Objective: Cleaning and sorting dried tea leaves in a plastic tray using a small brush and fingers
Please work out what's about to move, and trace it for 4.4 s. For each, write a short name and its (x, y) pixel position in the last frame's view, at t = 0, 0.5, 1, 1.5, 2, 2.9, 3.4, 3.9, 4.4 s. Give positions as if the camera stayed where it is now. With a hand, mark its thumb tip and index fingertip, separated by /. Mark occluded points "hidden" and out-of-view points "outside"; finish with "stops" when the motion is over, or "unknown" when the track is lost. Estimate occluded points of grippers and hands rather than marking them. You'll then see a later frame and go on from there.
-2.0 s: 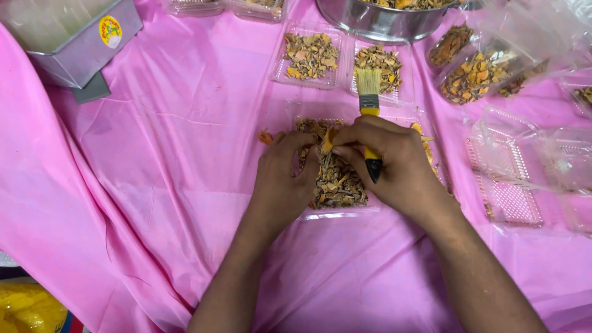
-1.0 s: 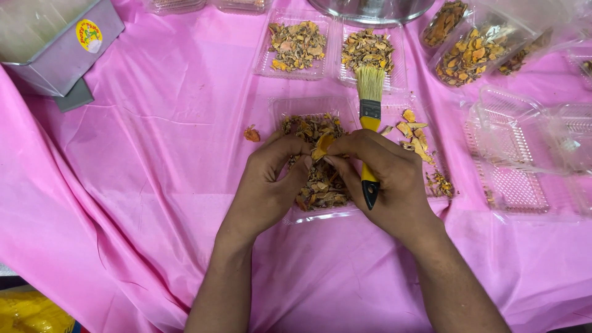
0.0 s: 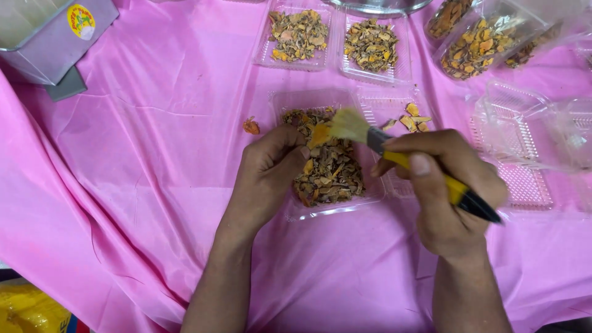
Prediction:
yellow-handled paintbrush: (412, 164) (380, 189) (387, 168) (414, 178) (376, 180) (373, 147) (368, 151) (441, 185) (403, 178)
broad orange dried slice: (320, 135) (317, 131) (319, 133) (321, 136) (328, 141) (340, 153) (332, 152) (328, 140) (328, 141)
left hand: (306, 151)/(299, 164) (301, 151)/(300, 161) (300, 153)/(299, 163) (304, 151)/(301, 164) (299, 156)/(292, 167) (319, 164)/(325, 168) (315, 164)/(312, 178) (306, 160)/(298, 174) (303, 165)/(293, 175)
right hand: (416, 156)/(393, 148) (402, 184)/(376, 170) (398, 167)/(375, 157) (432, 181)/(406, 164) (391, 185)/(367, 167) (353, 159)/(345, 153) (363, 165)/(356, 154) (432, 183)/(419, 163) (411, 181)/(392, 159)

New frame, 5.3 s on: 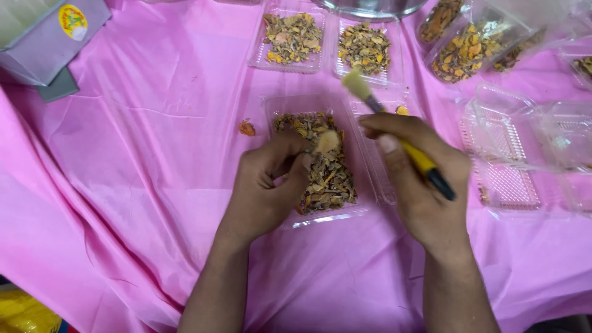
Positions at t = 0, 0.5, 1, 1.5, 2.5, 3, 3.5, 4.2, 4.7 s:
yellow-handled paintbrush: (398, 134) (458, 100) (330, 140) (351, 148) (372, 196) (404, 186) (340, 209) (360, 214) (381, 203)
tan dried slice: hidden hidden hidden (310, 146) (309, 142) (309, 140) (293, 128) (302, 136) (303, 143)
left hand: (304, 157)/(306, 168) (276, 141)/(283, 134) (273, 142)/(282, 138) (289, 148)/(296, 145) (305, 156)/(309, 159) (302, 148)/(307, 149) (288, 138)/(285, 158) (295, 141)/(286, 166) (298, 146)/(307, 148)
right hand: (383, 138)/(368, 122) (426, 103)/(436, 102) (312, 167)/(306, 151) (321, 151)/(315, 147) (380, 207)/(366, 167) (402, 184)/(383, 164) (339, 209)/(327, 181) (349, 208)/(339, 189) (367, 209)/(359, 186)

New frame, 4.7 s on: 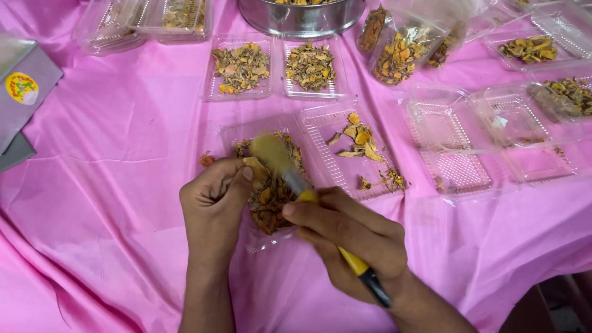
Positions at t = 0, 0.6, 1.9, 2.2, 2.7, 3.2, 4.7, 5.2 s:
yellow-handled paintbrush: (319, 215) (304, 171) (357, 201) (342, 210) (351, 173) (390, 121) (330, 155) (320, 167)
tan dried slice: (253, 167) (272, 175) (264, 174) (265, 171) (276, 175) (356, 126) hidden hidden
small orange-tan dried piece: hidden hidden hidden hidden hidden hidden (289, 174) (280, 183)
left hand: (249, 172)/(258, 172) (264, 180)/(269, 184) (262, 180)/(268, 184) (264, 181)/(266, 192) (273, 185)/(278, 176) (245, 169)/(248, 156) (260, 173)/(256, 161) (275, 187)/(283, 182)
right hand: (308, 222)/(296, 203) (291, 189)/(282, 174) (340, 201)/(323, 186) (334, 210)/(316, 189) (330, 178)/(311, 170) (365, 124)/(363, 123) (291, 169)/(292, 167) (282, 180)/(283, 177)

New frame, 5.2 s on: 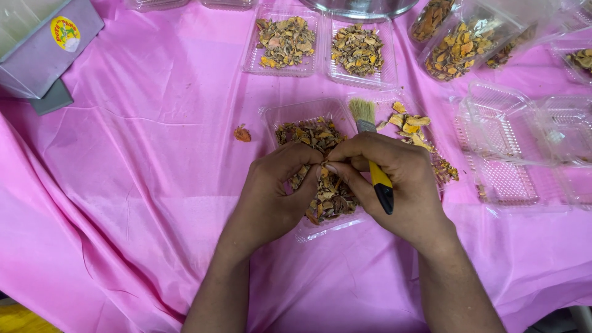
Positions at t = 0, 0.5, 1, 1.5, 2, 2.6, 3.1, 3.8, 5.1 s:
yellow-handled paintbrush: (373, 155) (408, 194) (365, 227) (407, 194) (372, 183) (437, 198) (405, 228) (425, 184) (361, 164)
small orange-tan dried piece: (325, 166) (313, 157) (307, 152) (307, 157) (328, 172) (317, 159) (312, 151) (309, 147) hidden
left hand: (316, 170)/(326, 166) (304, 161)/(308, 163) (302, 157)/(304, 159) (301, 160)/(302, 166) (323, 178)/(327, 171) (311, 173)/(309, 173) (306, 167)/(309, 160) (305, 164)/(308, 162) (292, 153)/(297, 151)
right hand: (329, 164)/(331, 161) (427, 231)/(381, 166) (357, 215)/(335, 198) (391, 190)/(366, 166) (339, 184)/(335, 170) (433, 193)/(414, 157) (388, 213)/(363, 190) (408, 181)/(382, 165) (340, 210)/(329, 200)

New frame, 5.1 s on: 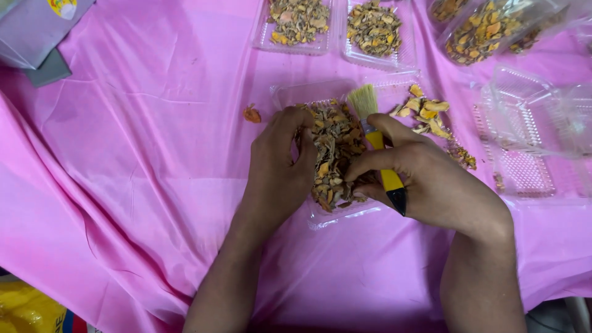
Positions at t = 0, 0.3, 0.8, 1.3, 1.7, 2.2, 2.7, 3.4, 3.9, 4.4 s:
yellow-handled paintbrush: (379, 150) (404, 134) (416, 143) (420, 220) (455, 211) (409, 227) (419, 207) (410, 162) (392, 174) (434, 209)
small brown dried piece: hidden (354, 157) (352, 143) (341, 139) (332, 135) (332, 138) (341, 148) (355, 164) (344, 161) (333, 145)
left hand: (306, 137)/(312, 135) (341, 160)/(347, 156) (335, 160)/(342, 153) (319, 144)/(319, 144) (320, 144)/(320, 146) (318, 145)/(323, 144) (320, 148)/(325, 146) (342, 165)/(348, 163) (335, 163)/(333, 170) (324, 152)/(322, 158)
right hand: (354, 198)/(344, 187) (366, 165)/(364, 148) (391, 137)/(393, 127) (413, 195)/(400, 176) (447, 199)/(437, 172) (393, 201)/(375, 188) (410, 195)/(401, 172) (374, 166)/(375, 161) (364, 181)/(364, 166) (412, 206)/(410, 177)

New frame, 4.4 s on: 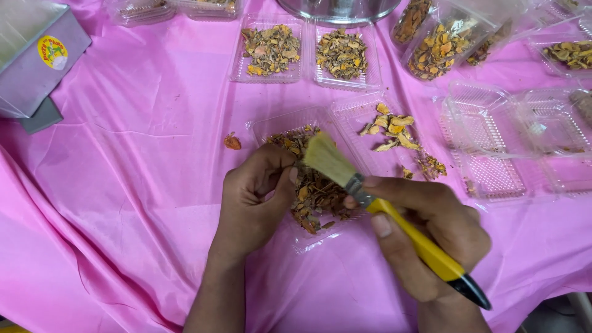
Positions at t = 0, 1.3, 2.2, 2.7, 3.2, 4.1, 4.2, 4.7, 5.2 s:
yellow-handled paintbrush: (390, 217) (418, 122) (356, 161) (352, 174) (368, 192) (371, 199) (356, 186) (362, 186) (365, 195)
small yellow dried piece: hidden hidden (314, 170) (315, 166) (300, 158) (300, 161) (307, 169) (319, 183) (319, 181)
left hand: (294, 172)/(292, 178) (274, 160)/(282, 141) (301, 172)/(308, 166) (305, 174)/(309, 175) (291, 171)/(289, 172) (292, 173)/(293, 174) (297, 178)/(300, 181) (313, 187)/(321, 187) (315, 188)/(319, 193)
right hand: (371, 216)/(368, 189) (410, 133)/(380, 114) (319, 169)/(320, 166) (319, 174)/(327, 176) (351, 181)/(355, 152) (350, 190)/(335, 186) (333, 181)/(324, 172) (324, 188)/(323, 183) (330, 185)/(330, 175)

